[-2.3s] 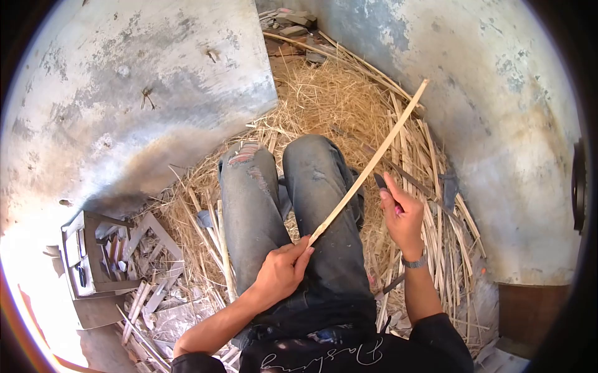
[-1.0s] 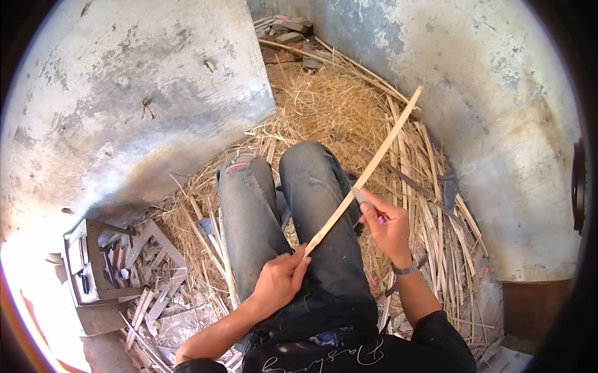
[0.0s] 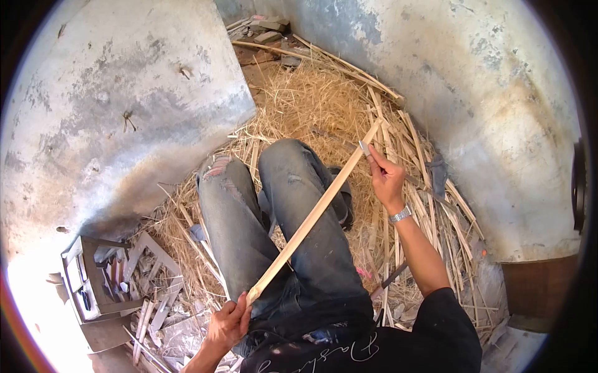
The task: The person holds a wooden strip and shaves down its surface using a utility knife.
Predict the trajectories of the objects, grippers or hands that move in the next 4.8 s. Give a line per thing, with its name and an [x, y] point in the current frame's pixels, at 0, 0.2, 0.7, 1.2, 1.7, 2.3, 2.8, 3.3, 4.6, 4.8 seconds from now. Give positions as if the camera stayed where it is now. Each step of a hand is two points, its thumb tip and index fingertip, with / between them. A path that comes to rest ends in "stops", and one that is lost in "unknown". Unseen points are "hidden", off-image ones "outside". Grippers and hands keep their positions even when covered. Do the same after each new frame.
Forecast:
long pale wooden strip: [303, 231] [304, 227] [318, 205] [332, 200] [334, 199] [334, 198] [317, 220] [311, 224] [307, 219] [309, 216]
pink-handled utility knife: [372, 159] [363, 168] [330, 222] [341, 239] [343, 234] [350, 263] [402, 210] [386, 163] [362, 174] [357, 183]
left hand: [249, 309]/[244, 293] [254, 308]/[251, 291] [281, 282]/[275, 264] [299, 263]/[294, 244] [299, 260]/[294, 241] [296, 259]/[291, 240] [272, 286]/[266, 266] [256, 292]/[251, 274] [260, 290]/[255, 273] [265, 288]/[259, 271]
right hand: [370, 158]/[370, 145] [361, 166]/[359, 151] [329, 228]/[321, 214] [341, 243]/[331, 233] [321, 230]/[332, 237] [351, 254]/[351, 253] [403, 208]/[401, 189] [386, 165]/[385, 147] [359, 174]/[356, 159] [355, 182]/[351, 168]

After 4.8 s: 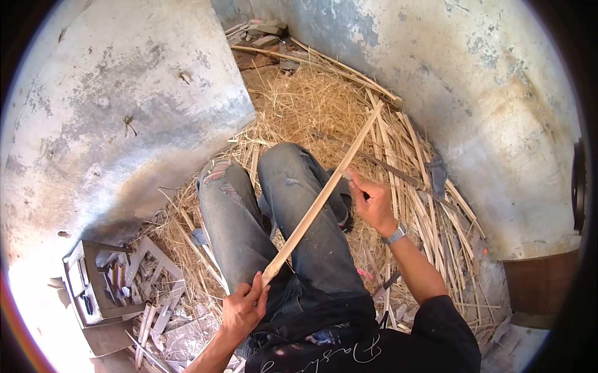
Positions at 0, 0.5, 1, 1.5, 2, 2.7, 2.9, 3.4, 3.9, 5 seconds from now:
long pale wooden strip: [309, 218] [314, 210] [325, 201] [322, 204] [325, 202] [328, 195] [329, 196] [331, 194] [332, 200] [291, 246]
pink-handled utility knife: [356, 185] [330, 219] [337, 231] [348, 201] [348, 205] [335, 236] [323, 240] [336, 254] [357, 225] [380, 155]
left hand: [267, 290]/[261, 273] [280, 276]/[274, 259] [292, 265]/[285, 247] [291, 266]/[285, 248] [293, 265]/[286, 248] [297, 260]/[289, 242] [298, 260]/[290, 242] [300, 259]/[293, 242] [300, 265]/[291, 246] [234, 317]/[230, 304]
right hand: [354, 184]/[351, 170] [329, 217]/[322, 200] [332, 230]/[325, 215] [352, 197]/[344, 181] [346, 214]/[335, 206] [322, 237]/[321, 218] [310, 243]/[312, 232] [332, 254]/[331, 255] [350, 220]/[355, 218] [376, 154]/[375, 153]

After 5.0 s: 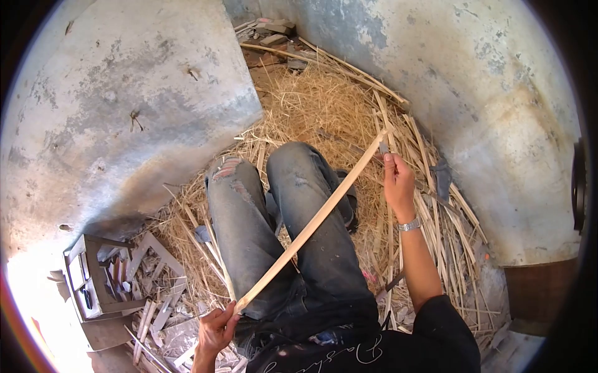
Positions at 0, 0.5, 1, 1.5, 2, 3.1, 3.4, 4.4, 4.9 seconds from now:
long pale wooden strip: [296, 245] [293, 245] [294, 243] [304, 235] [311, 225] [320, 215] [288, 245] [294, 237] [303, 224]
pink-handled utility knife: [388, 158] [389, 161] [364, 180] [357, 186] [354, 187] [348, 210] [382, 152] [365, 167] [328, 214]
left hand: [237, 316]/[233, 302] [225, 318]/[227, 318] [228, 317]/[226, 328] [247, 313]/[251, 310] [267, 300]/[264, 295] [281, 280]/[276, 267] [236, 309]/[230, 298] [241, 299]/[238, 289] [259, 284]/[255, 274]
right hand: [385, 157]/[383, 155] [384, 159]/[386, 145] [366, 176]/[359, 160] [352, 185]/[348, 176] [352, 189]/[349, 180] [338, 214]/[341, 211] [381, 152]/[385, 156] [363, 174]/[361, 175] [334, 203]/[333, 202]

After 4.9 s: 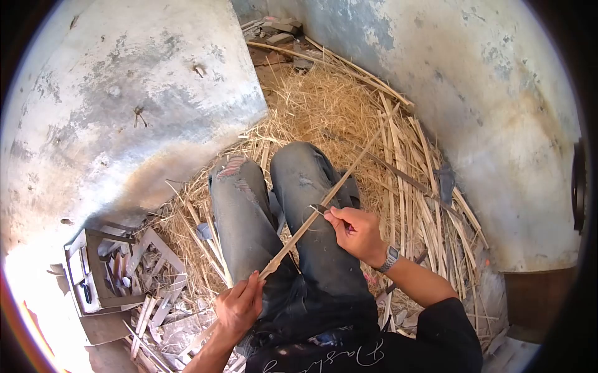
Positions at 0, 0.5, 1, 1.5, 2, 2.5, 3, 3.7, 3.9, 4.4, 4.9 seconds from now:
long pale wooden strip: [306, 225] [321, 207] [327, 199] [326, 195] [326, 197] [329, 192] [333, 195] [330, 196] [331, 197] [341, 198] [335, 198]
pink-handled utility knife: [332, 215] [353, 190] [340, 209] [338, 189] [355, 182] [325, 222] [340, 212] [424, 188] [471, 191] [379, 168] [355, 198]
left hand: [260, 284]/[257, 274] [286, 260]/[283, 251] [291, 253]/[287, 244] [293, 253]/[287, 242] [296, 252]/[289, 242] [297, 249]/[291, 239] [300, 250]/[294, 240] [299, 250]/[292, 239] [300, 250]/[293, 240] [299, 252]/[295, 253] [299, 250]/[295, 253]
right hand: [339, 204]/[337, 204] [348, 197]/[344, 197] [327, 219]/[328, 218] [345, 187]/[342, 187] [349, 190]/[345, 192] [326, 216]/[326, 215] [330, 219]/[331, 211] [420, 180]/[422, 177] [461, 184]/[478, 183] [375, 170]/[376, 159] [357, 192]/[353, 192]

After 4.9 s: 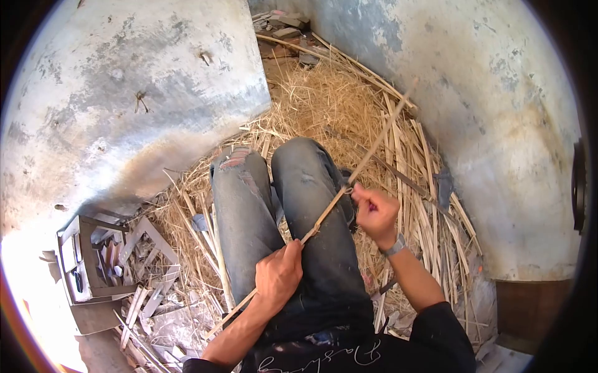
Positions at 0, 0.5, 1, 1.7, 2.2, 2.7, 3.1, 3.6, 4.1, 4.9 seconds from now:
long pale wooden strip: [340, 195] [341, 194] [343, 195] [342, 195] [335, 212] [310, 235] [314, 231] [319, 226] [330, 210] [325, 215]
pink-handled utility knife: [360, 197] [332, 226] [339, 229] [387, 229] [375, 208] [386, 158] [370, 188] [373, 184] [331, 234] [376, 173]
left hand: [301, 246]/[296, 249] [302, 247]/[296, 248] [302, 245]/[296, 247] [302, 245]/[295, 247] [288, 269]/[288, 258] [252, 294]/[251, 285] [255, 293]/[254, 284] [270, 288]/[268, 278] [289, 268]/[285, 258] [292, 268]/[291, 260]
right hand: [362, 190]/[358, 190] [348, 213]/[341, 212] [336, 226]/[334, 226] [380, 222]/[382, 224] [376, 207]/[378, 189] [390, 156]/[387, 151] [374, 178]/[368, 173] [370, 191]/[364, 183] [336, 226]/[329, 223] [371, 181]/[363, 176]

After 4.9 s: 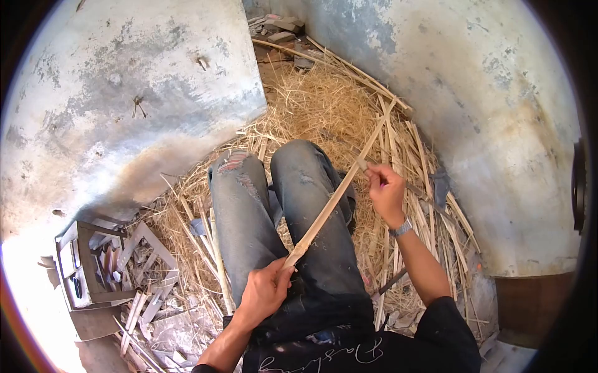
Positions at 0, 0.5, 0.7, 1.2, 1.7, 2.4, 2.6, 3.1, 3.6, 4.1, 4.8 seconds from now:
long pale wooden strip: [323, 216] [327, 212] [329, 212] [327, 214] [320, 223] [318, 226] [313, 230] [312, 232] [318, 230] stops
pink-handled utility knife: [372, 173] [342, 209] [336, 228] [316, 246] [351, 192] [328, 234] [337, 217] [351, 196] [333, 228] [347, 212] [326, 233]
left hand: [291, 269]/[291, 262] [293, 267]/[291, 260] [293, 267]/[292, 260] [293, 269]/[291, 262] [279, 283]/[276, 276] [275, 288]/[271, 282] [276, 288]/[274, 281] [274, 289]/[271, 282] [275, 286]/[270, 277] [270, 288]/[267, 280] [269, 289]/[265, 280]
right hand: [367, 181]/[360, 177] [347, 208]/[339, 203] [335, 231]/[330, 221] [329, 248]/[318, 237] [351, 210]/[338, 193] [342, 228]/[335, 217] [338, 225]/[334, 214] [349, 208]/[345, 201] [335, 231]/[331, 223] [348, 220]/[342, 209] [330, 238]/[326, 231]

